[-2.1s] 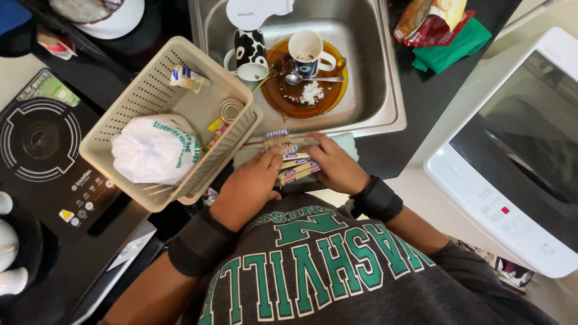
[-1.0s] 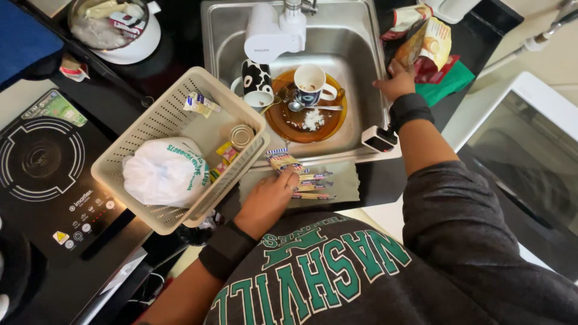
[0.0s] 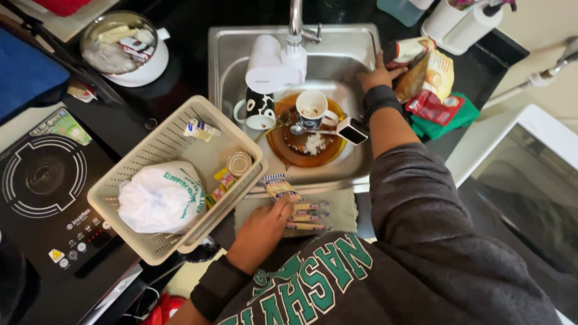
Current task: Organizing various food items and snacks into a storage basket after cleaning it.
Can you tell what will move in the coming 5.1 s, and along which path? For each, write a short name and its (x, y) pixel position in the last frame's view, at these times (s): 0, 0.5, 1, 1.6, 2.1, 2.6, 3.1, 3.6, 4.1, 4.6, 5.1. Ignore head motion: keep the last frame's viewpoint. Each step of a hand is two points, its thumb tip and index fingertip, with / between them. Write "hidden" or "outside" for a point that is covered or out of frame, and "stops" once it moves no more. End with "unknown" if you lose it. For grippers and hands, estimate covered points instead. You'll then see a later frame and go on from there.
bunch of cracker packets: (296, 206) (296, 207) (298, 205) (289, 199) (290, 211) (291, 213) (288, 215) (282, 215) (280, 217) (347, 164) (431, 126)
left hand: (280, 221)/(286, 206) (279, 223)/(287, 206) (273, 216)/(286, 202) (275, 202)/(282, 191) (275, 219)/(277, 197) (277, 221)/(279, 204) (281, 221)/(270, 200) (280, 236)/(268, 191) (275, 230)/(272, 197) (279, 231)/(272, 190) (279, 243)/(279, 207)
right hand: (355, 76)/(379, 51) (356, 76)/(394, 56) (353, 117)/(356, 99) (290, 236)/(306, 183) (311, 224)/(306, 198) (306, 224)/(305, 200) (310, 227)/(304, 204) (298, 229)/(294, 196) (291, 229)/(282, 192) (347, 187)/(361, 162) (434, 123)/(430, 128)

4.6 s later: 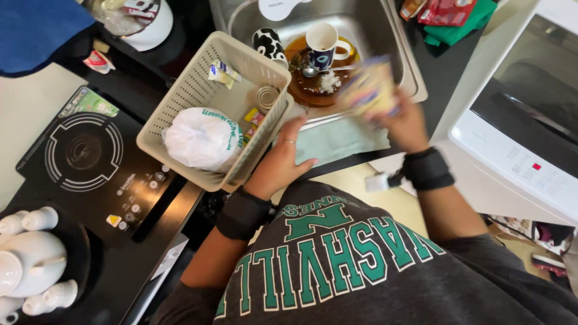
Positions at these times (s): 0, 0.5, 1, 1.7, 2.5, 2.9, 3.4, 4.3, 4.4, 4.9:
bunch of cracker packets: (370, 90) (450, 47) (447, 33) (441, 24) (434, 21) stops
small green tin can: (266, 97) (266, 97) (266, 97) (266, 97) (266, 97) (263, 97) (296, 90) (363, 75) (374, 77) (441, 68)
left hand: (316, 161)/(303, 120) (316, 179)/(310, 146) (309, 180)/(303, 153) (308, 182)/(302, 157) (245, 164)/(236, 145) (236, 165)/(240, 147) (238, 164)/(242, 144) (241, 167)/(247, 146) stops
right hand: (373, 115)/(384, 89) (452, 44)/(449, 51) (444, 35)/(477, 46) (443, 23)/(478, 36) (269, 93)/(261, 76) (274, 100)/(267, 91) (272, 93)/(262, 93) (375, 66)/(372, 56) (385, 71)/(387, 62) (436, 69)/(447, 53)

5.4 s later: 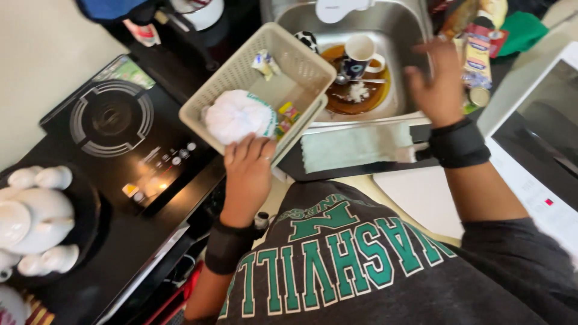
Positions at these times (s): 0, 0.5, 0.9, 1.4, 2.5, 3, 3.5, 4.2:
small blue and cream packets: (266, 63) (266, 63) (258, 65) (272, 87) (258, 94) (265, 92) (349, 72) (438, 29)
beige perforated plastic basket: (257, 93) (248, 100) (249, 96) (251, 91) (234, 109) (240, 108) (241, 100) (241, 100)
left hand: (265, 159)/(273, 141) (263, 160)/(270, 143) (256, 159)/(263, 143) (263, 157)/(271, 137) (276, 97)/(276, 82) (252, 106)/(246, 87) (316, 103)/(328, 84) (233, 157)/(233, 115)
right hand: (413, 72)/(423, 50) (307, 88)/(289, 72) (278, 61)/(271, 63) (293, 74)/(284, 70) (281, 140)/(268, 106) (296, 151)/(280, 111) (347, 97)/(347, 81) (425, 36)/(440, 30)

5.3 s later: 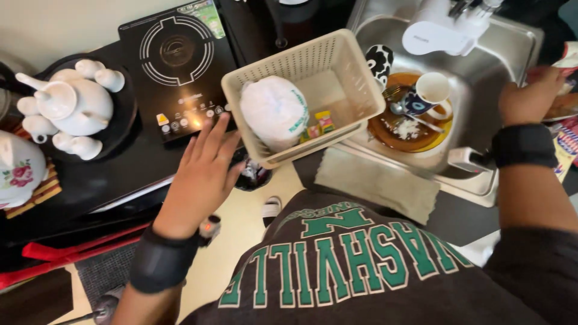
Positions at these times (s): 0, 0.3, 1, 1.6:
white plastic bag with green print: (274, 110) (274, 110) (264, 121) (271, 118)
beige perforated plastic basket: (304, 97) (297, 107) (304, 104) (304, 99)
red and white snack packet: (562, 63) (515, 94) (515, 94) hidden
left hand: (242, 169)/(237, 131) (235, 155)/(237, 127) (245, 166)/(249, 136) (241, 152)/(246, 125)
right hand: (521, 88)/(536, 75) (387, 130)/(387, 116) (284, 128)/(265, 111) (282, 118)/(278, 105)

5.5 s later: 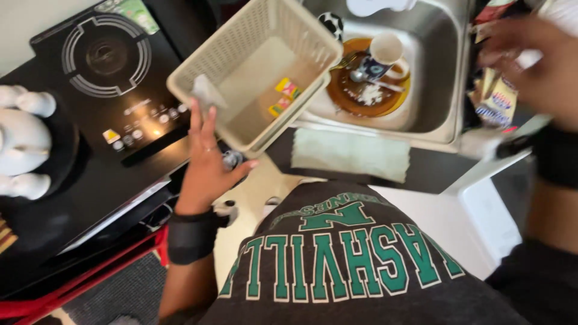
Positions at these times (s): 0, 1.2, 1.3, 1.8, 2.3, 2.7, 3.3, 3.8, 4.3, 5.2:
yellow and pink sachets: (284, 97) (284, 97) (284, 97) (281, 111) hidden hidden hidden (290, 73) (339, 124) (373, 123)
beige perforated plastic basket: (256, 72) (275, 78) (279, 79) (271, 88) (264, 76) (263, 75) (265, 75) (279, 77) (258, 87) (258, 87)
left hand: (252, 159)/(212, 109) (259, 115)/(264, 98) (265, 110)/(267, 102) (290, 83)/(287, 79) (300, 97)/(289, 105) (292, 92)/(283, 112) (293, 78)/(292, 82) (296, 54)/(304, 47) (329, 123)/(337, 110) (216, 94)/(219, 86)

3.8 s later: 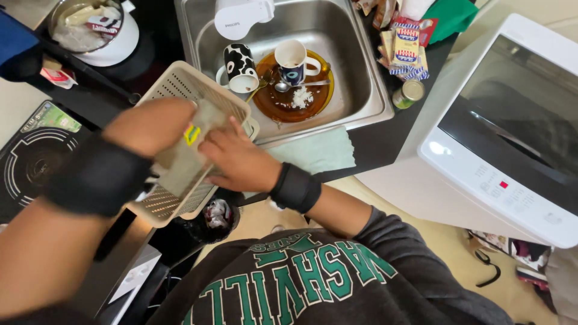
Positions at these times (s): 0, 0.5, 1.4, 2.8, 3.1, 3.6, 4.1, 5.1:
yellow and pink sachets: (191, 135) (243, 172) (298, 140) (375, 136) (381, 143) stops
folded white tissue: (116, 189) (116, 189) hidden (117, 172) (144, 189) (274, 137) (429, 34) hidden
beige perforated plastic basket: (183, 143) (166, 162) (166, 162) (166, 162) (166, 162) (166, 162) (166, 162) (167, 155)
left hand: (185, 117)/(195, 105) (229, 178)/(229, 164) (134, 184)/(137, 173) (102, 209)/(102, 179) (135, 229)/(128, 196) (184, 228)/(162, 198) (124, 251)/(100, 238) (147, 191)/(134, 182)
right hand: (213, 179)/(202, 149) (227, 203)/(232, 168) (300, 149)/(307, 143) (373, 134)/(390, 114) (269, 174)/(267, 146) (294, 154)/(302, 139) (440, 36)/(453, 30) (269, 199)/(256, 170)

